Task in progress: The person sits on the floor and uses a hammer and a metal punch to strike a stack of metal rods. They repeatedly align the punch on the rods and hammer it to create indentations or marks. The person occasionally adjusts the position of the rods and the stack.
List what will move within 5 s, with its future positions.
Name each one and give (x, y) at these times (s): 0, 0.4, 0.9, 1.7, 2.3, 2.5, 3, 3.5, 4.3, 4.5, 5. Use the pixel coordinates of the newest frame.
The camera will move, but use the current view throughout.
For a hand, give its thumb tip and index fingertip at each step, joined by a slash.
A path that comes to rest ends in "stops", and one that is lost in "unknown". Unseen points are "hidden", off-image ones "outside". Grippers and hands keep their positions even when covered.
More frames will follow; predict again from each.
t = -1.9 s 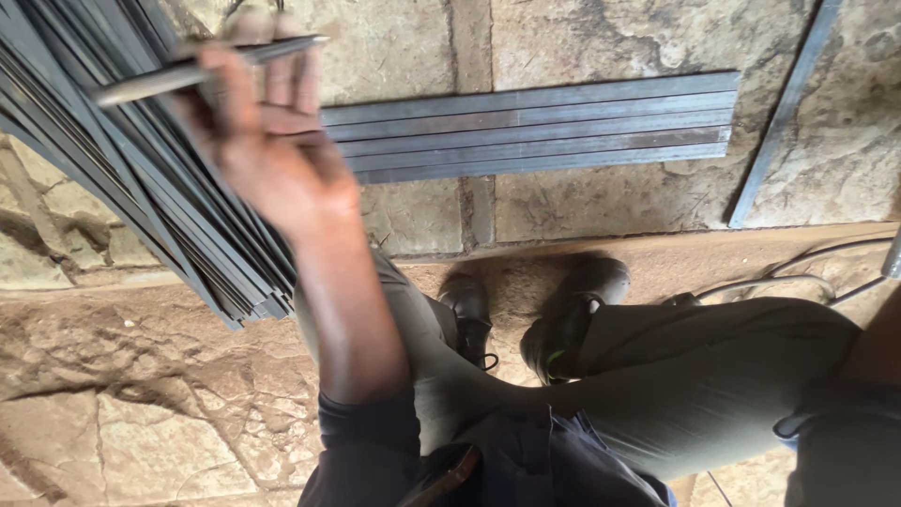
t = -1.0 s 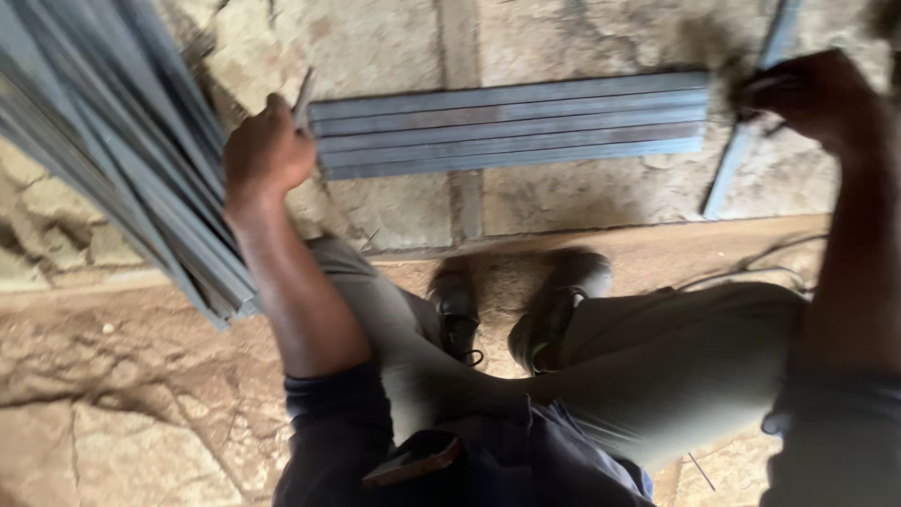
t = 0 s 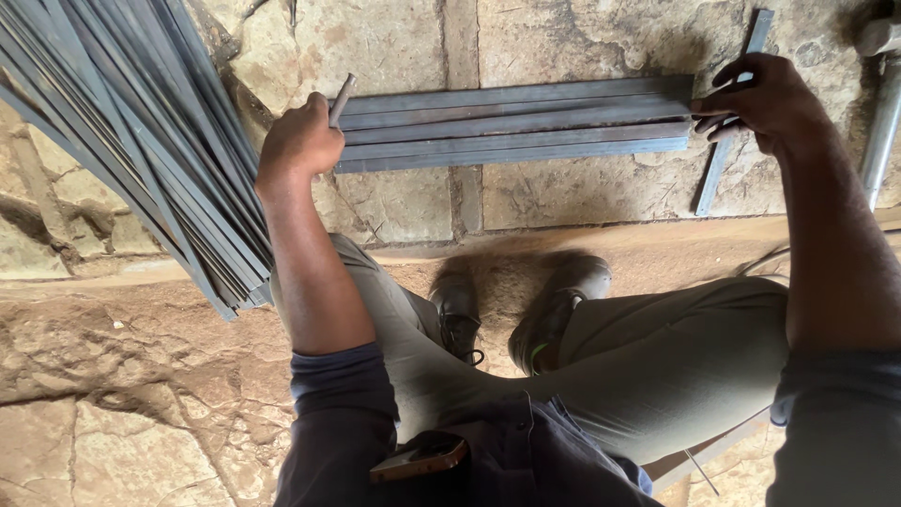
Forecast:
metal center punch: (336, 107) (333, 108) (334, 106) (336, 105) (342, 104) (344, 103) (346, 105) (350, 86) (336, 21) (334, 6) outside
metal-handled hammer: (884, 110) (884, 110) (884, 110) (884, 110) (884, 110) (884, 110) (884, 110) (884, 110) (884, 110) outside outside
left hand: (326, 130)/(317, 116) (325, 133)/(314, 117) (324, 132)/(314, 119) (331, 124)/(319, 116) (340, 124)/(326, 116) (342, 123)/(327, 115) (344, 124)/(329, 116) (352, 100)/(341, 99) (347, 5)/(337, 2) (351, 2)/outside (360, 4)/outside
right hand: (701, 105)/(712, 91) (692, 128)/(687, 111) (694, 121)/(690, 116) (633, 129)/(646, 73) (551, 179)/(529, 133) stops

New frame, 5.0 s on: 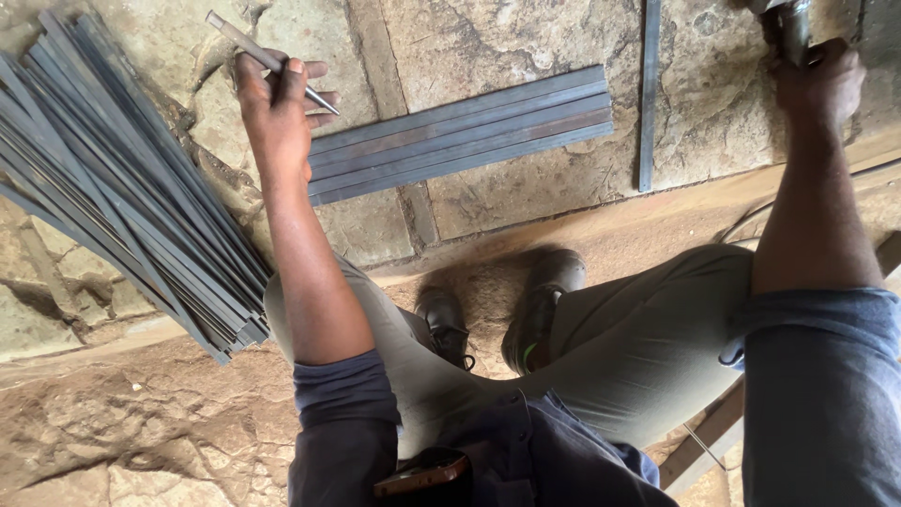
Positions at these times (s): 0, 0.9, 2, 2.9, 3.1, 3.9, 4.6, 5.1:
metal center punch: (273, 63) (377, 100) (379, 112) (381, 110) (385, 105) (425, 108) (438, 106) (380, 116)
metal-handled hammer: (797, 39) (535, 248) (499, 276) (501, 278) (503, 278) (520, 227) (511, 222) (489, 283)
left hand: (291, 64)/(283, 59) (396, 96)/(384, 93) (394, 106)/(385, 104) (397, 104)/(387, 102) (402, 102)/(391, 99) (436, 106)/(432, 102) (442, 109)/(442, 100) (396, 109)/(384, 107)
right hand: (771, 60)/(808, 57) (527, 244)/(525, 243) (474, 283)/(487, 275) (474, 286)/(486, 274) (473, 285)/(484, 274) (552, 205)/(547, 205) (519, 194)/(538, 202) (469, 284)/(479, 282)

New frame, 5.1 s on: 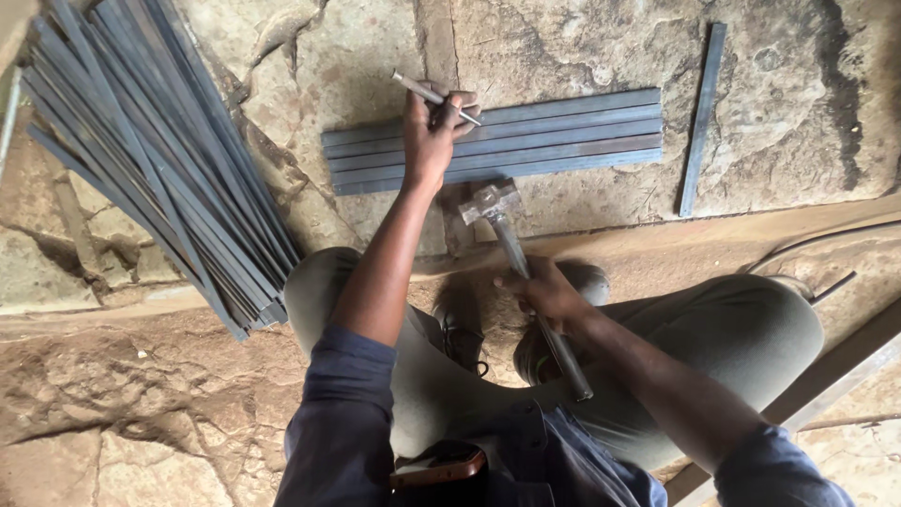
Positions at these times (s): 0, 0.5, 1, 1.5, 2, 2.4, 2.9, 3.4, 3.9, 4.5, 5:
metal center punch: (438, 100) (437, 109) (441, 108) (459, 106) (490, 108) (508, 122) (441, 95) (450, 104) (446, 105) (473, 106) (514, 120)
metal-handled hammer: (529, 282) (526, 279) (526, 275) (526, 271) (650, 190) (651, 118) (545, 281) (528, 262) (526, 259) (531, 262) (856, 239)
left hand: (455, 95)/(443, 91) (454, 108)/(444, 102) (459, 107)/(450, 104) (478, 111)/(471, 106) (504, 117)/(501, 115) (512, 121)/(516, 122) (462, 90)/(457, 90) (466, 104)/(458, 100) (464, 105)/(456, 103) (490, 114)/(485, 111) (525, 127)/(525, 124)
right hand: (500, 281)/(508, 280) (496, 277)/(506, 276) (497, 278)/(505, 273) (498, 265)/(506, 271) (632, 218)/(628, 217) (601, 155)/(618, 137) (525, 253)/(526, 264) (510, 235)/(518, 253) (507, 234)/(515, 251) (513, 236)/(518, 252) (807, 269)/(765, 215)

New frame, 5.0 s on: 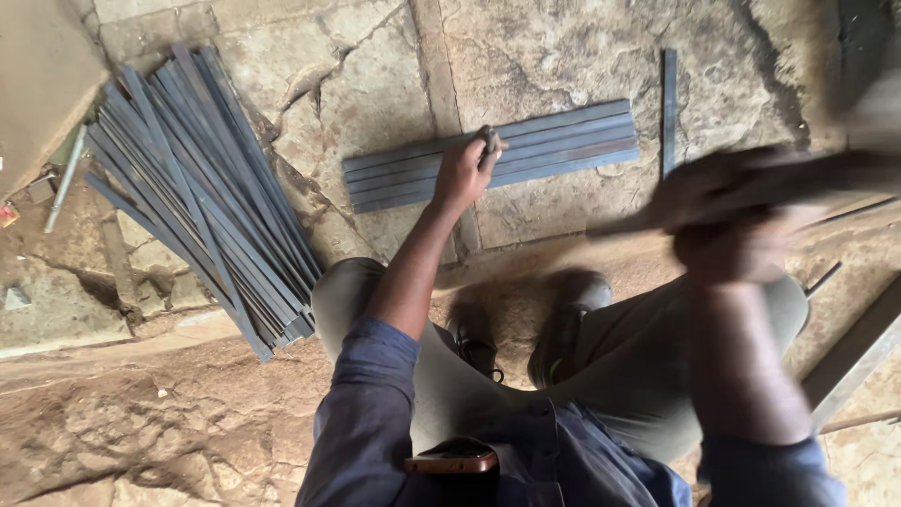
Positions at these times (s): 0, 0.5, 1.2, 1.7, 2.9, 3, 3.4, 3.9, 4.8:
metal center punch: (489, 145) (486, 140) (444, 145) (442, 150) (475, 148) (482, 149) (491, 152) (458, 138) (449, 150)
metal-handled hammer: (781, 183) (563, 227) (526, 267) (524, 266) (534, 253) (561, 224) (734, 122) (549, 275) (527, 257)
left hand: (499, 149)/(498, 148) (494, 148)/(494, 147) (460, 147)/(455, 141) (458, 150)/(452, 147) (488, 153)/(484, 152) (492, 152)/(489, 150) (498, 155)/(501, 155) (474, 142)/(471, 140) (463, 153)/(458, 146)
right hand: (748, 214)/(708, 180) (534, 221)/(543, 229) (503, 251)/(510, 258) (501, 251)/(512, 261) (523, 232)/(523, 245) (557, 216)/(543, 229) (598, 166)/(596, 166) (526, 245)/(532, 261) (512, 232)/(515, 252)

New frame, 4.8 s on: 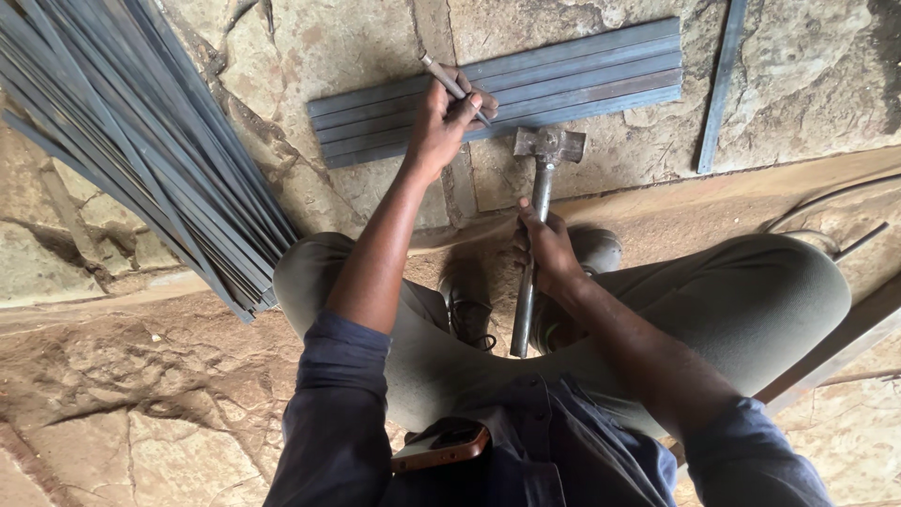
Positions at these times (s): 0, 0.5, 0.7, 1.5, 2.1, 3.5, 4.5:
metal center punch: (458, 92) (461, 91) (462, 91) (483, 76) (483, 69) (459, 48) hidden
metal-handled hammer: (536, 231) (540, 233) (540, 234) (587, 224) (559, 257) (615, 215) (570, 204)
left hand: (475, 97)/(469, 87) (479, 97)/(473, 87) (481, 97)/(474, 86) (502, 86)/(495, 76) (501, 77)/(494, 65) (478, 43)/(476, 38) (343, 208)/(349, 207)
right hand: (522, 200)/(523, 224) (526, 202)/(525, 223) (527, 201)/(526, 222) (594, 189)/(579, 215) (568, 217)/(552, 241) (586, 185)/(595, 194) (561, 180)/(560, 180)

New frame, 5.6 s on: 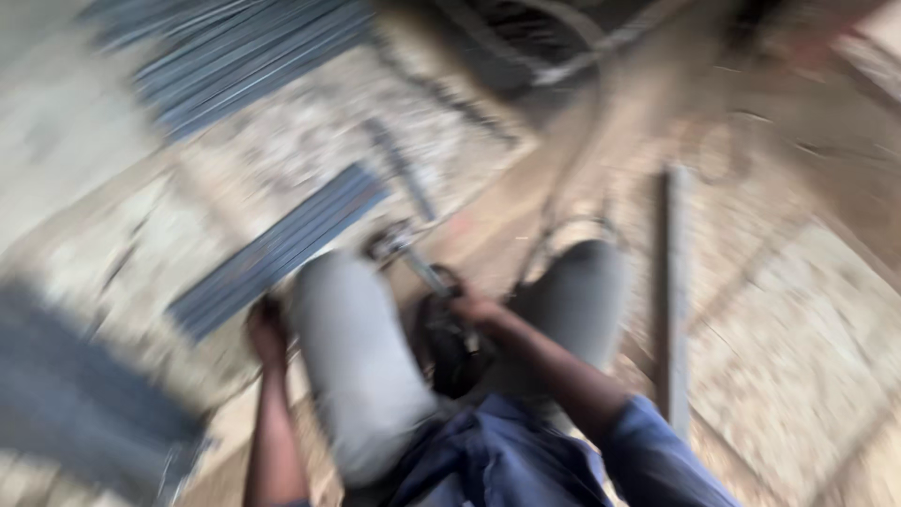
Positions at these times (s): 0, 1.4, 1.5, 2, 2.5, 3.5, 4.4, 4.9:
metal center punch: hidden (297, 247) (295, 247) (286, 258) (256, 285) (272, 282) (199, 198) (269, 209)
metal-handled hammer: (427, 273) (468, 213) (463, 209) (470, 190) (473, 178) (478, 185) (460, 195) (456, 211)
set of five flat metal rods: (277, 253) (229, 255) (226, 254) (219, 255) (203, 275) (218, 277) (190, 271) (190, 271)
left hand: (264, 297)/(271, 285) (325, 247)/(281, 205) (323, 246)/(281, 204) (310, 257)/(271, 214) (276, 289)/(240, 246) (291, 281)/(263, 250) (209, 199)/(214, 192) (277, 204)/(254, 208)
right hand: (447, 304)/(439, 265) (476, 237)/(471, 200) (478, 238)/(467, 204) (504, 219)/(492, 194) (512, 200)/(496, 173) (520, 198)/(503, 184) (479, 246)/(478, 203) (445, 176)/(432, 180)

